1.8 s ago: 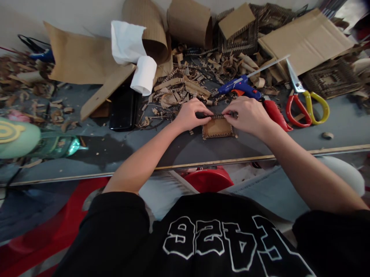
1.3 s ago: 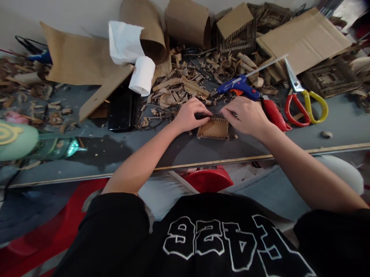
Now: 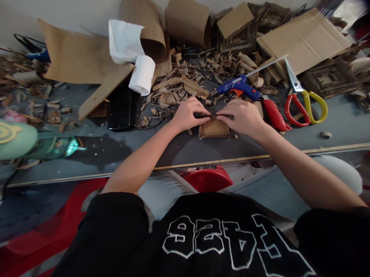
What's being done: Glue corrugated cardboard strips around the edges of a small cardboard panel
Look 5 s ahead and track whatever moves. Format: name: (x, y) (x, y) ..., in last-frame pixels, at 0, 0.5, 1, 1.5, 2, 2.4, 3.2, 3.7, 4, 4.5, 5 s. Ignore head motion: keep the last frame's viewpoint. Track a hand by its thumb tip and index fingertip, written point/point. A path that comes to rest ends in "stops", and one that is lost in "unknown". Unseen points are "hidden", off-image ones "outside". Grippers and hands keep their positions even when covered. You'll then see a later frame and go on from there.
short corrugated cardboard strip: hidden hidden hidden hidden hidden hidden hidden (158, 31) (157, 34) (221, 103) (213, 112)
left hand: (211, 118)/(210, 115) (213, 119)/(209, 118) (207, 105)/(209, 108) (218, 120)/(217, 116) (219, 117)/(216, 116) (218, 116)/(215, 118) (183, 75)/(179, 75) (165, 41)/(164, 31) (168, 41)/(155, 41) (213, 110)/(222, 95) (208, 112)/(208, 109)
right hand: (218, 116)/(216, 116) (216, 117)/(215, 117) (229, 103)/(227, 107) (212, 116)/(219, 122) (216, 115)/(221, 122) (214, 115)/(218, 121) (233, 100)/(234, 109) (241, 92)/(241, 106) (240, 93)/(243, 104) (227, 108)/(225, 98) (220, 119)/(218, 107)

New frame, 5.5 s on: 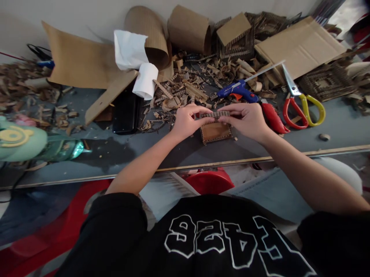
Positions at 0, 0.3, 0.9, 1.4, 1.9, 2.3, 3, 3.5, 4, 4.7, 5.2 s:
short corrugated cardboard strip: (215, 115) (217, 115) (211, 115) (211, 121) (215, 123) (215, 123) (213, 122) (213, 120) (211, 112) (210, 117) (210, 111)
left hand: (217, 120)/(211, 113) (214, 116)/(210, 112) (204, 116)/(203, 115) (205, 119)/(206, 118) (208, 123)/(209, 122) (209, 121)/(207, 121) (207, 121)/(208, 120) (209, 121)/(209, 115) (218, 126)/(213, 122) (217, 128)/(213, 130) (214, 122)/(212, 126)
right hand: (219, 119)/(217, 112) (229, 112)/(223, 113) (217, 118)/(214, 117) (216, 125)/(216, 125) (222, 127)/(220, 129) (223, 122)/(221, 125) (218, 125)/(217, 126) (219, 124)/(218, 125) (219, 123)/(221, 124) (220, 127)/(221, 128) (219, 122)/(216, 122)

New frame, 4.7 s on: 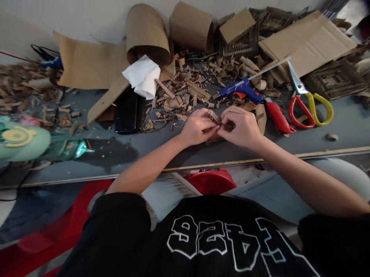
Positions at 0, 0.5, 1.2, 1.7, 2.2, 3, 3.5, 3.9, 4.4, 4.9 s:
small cardboard panel with corrugated rim: (218, 134) (218, 134) (218, 134) (220, 131) (220, 130) (222, 122) (217, 122) stops
short corrugated cardboard strip: (213, 116) (214, 110) (215, 109) hidden hidden (215, 130) (219, 130) stops
left hand: (220, 127)/(216, 130) (218, 122)/(215, 125) (211, 118)/(206, 121) (214, 126)/(208, 124) (199, 118)/(211, 117) (213, 133)/(206, 126) (217, 135)/(215, 121) (217, 134)/(212, 130) (216, 133)/(210, 130) (214, 131)/(210, 130)
right hand: (223, 127)/(224, 128) (222, 121)/(220, 121) (255, 90)/(249, 81) (223, 120)/(218, 119) (237, 108)/(230, 108) (225, 124)/(221, 125) (228, 127)/(225, 128) (227, 132)/(224, 131) (229, 123)/(224, 125) (233, 125)/(226, 126)

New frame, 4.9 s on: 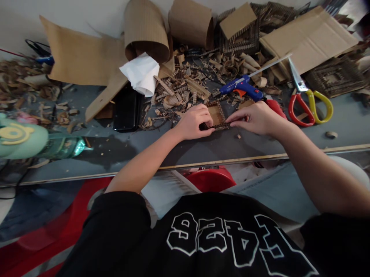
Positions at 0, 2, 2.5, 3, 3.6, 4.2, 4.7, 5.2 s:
short corrugated cardboard strip: (220, 128) (217, 115) (213, 112) (201, 100) (205, 105) (206, 104) (209, 101) (204, 101)
scissors with red and yellow handles: (303, 89) (303, 90) (280, 100) (245, 115) (235, 123) (234, 119) hidden hidden
left hand: (214, 129)/(209, 128) (216, 118)/(215, 116) (212, 116)/(212, 111) (197, 107)/(198, 102) (202, 113)/(201, 109) (202, 112)/(204, 108) (204, 108)/(204, 101) (203, 106)/(202, 101)
right hand: (233, 123)/(226, 123) (305, 102)/(318, 104) unknown

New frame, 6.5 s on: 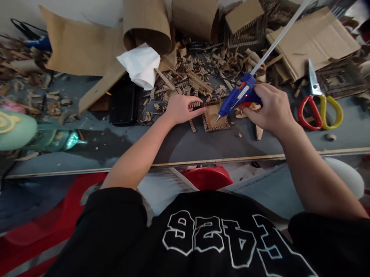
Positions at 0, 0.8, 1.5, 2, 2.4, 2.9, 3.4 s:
short corrugated cardboard strip: (196, 105) (197, 106) (197, 105) (196, 106) (197, 105) (196, 106) (204, 96)
blue hot glue gun: (240, 93) (232, 102) (241, 96) (248, 95) (246, 100) (261, 78) (247, 84)
left hand: (209, 108)/(201, 103) (210, 111)/(203, 104) (209, 111)/(203, 104) (208, 110)/(203, 104) (208, 112)/(203, 105) (210, 112)/(203, 105) (203, 105)/(210, 90)
right hand: (240, 107)/(248, 102) (240, 112)/(239, 106) (252, 108)/(246, 101) (260, 105)/(255, 101) (258, 101)/(251, 100) (260, 97)/(281, 56) (244, 93)/(256, 72)

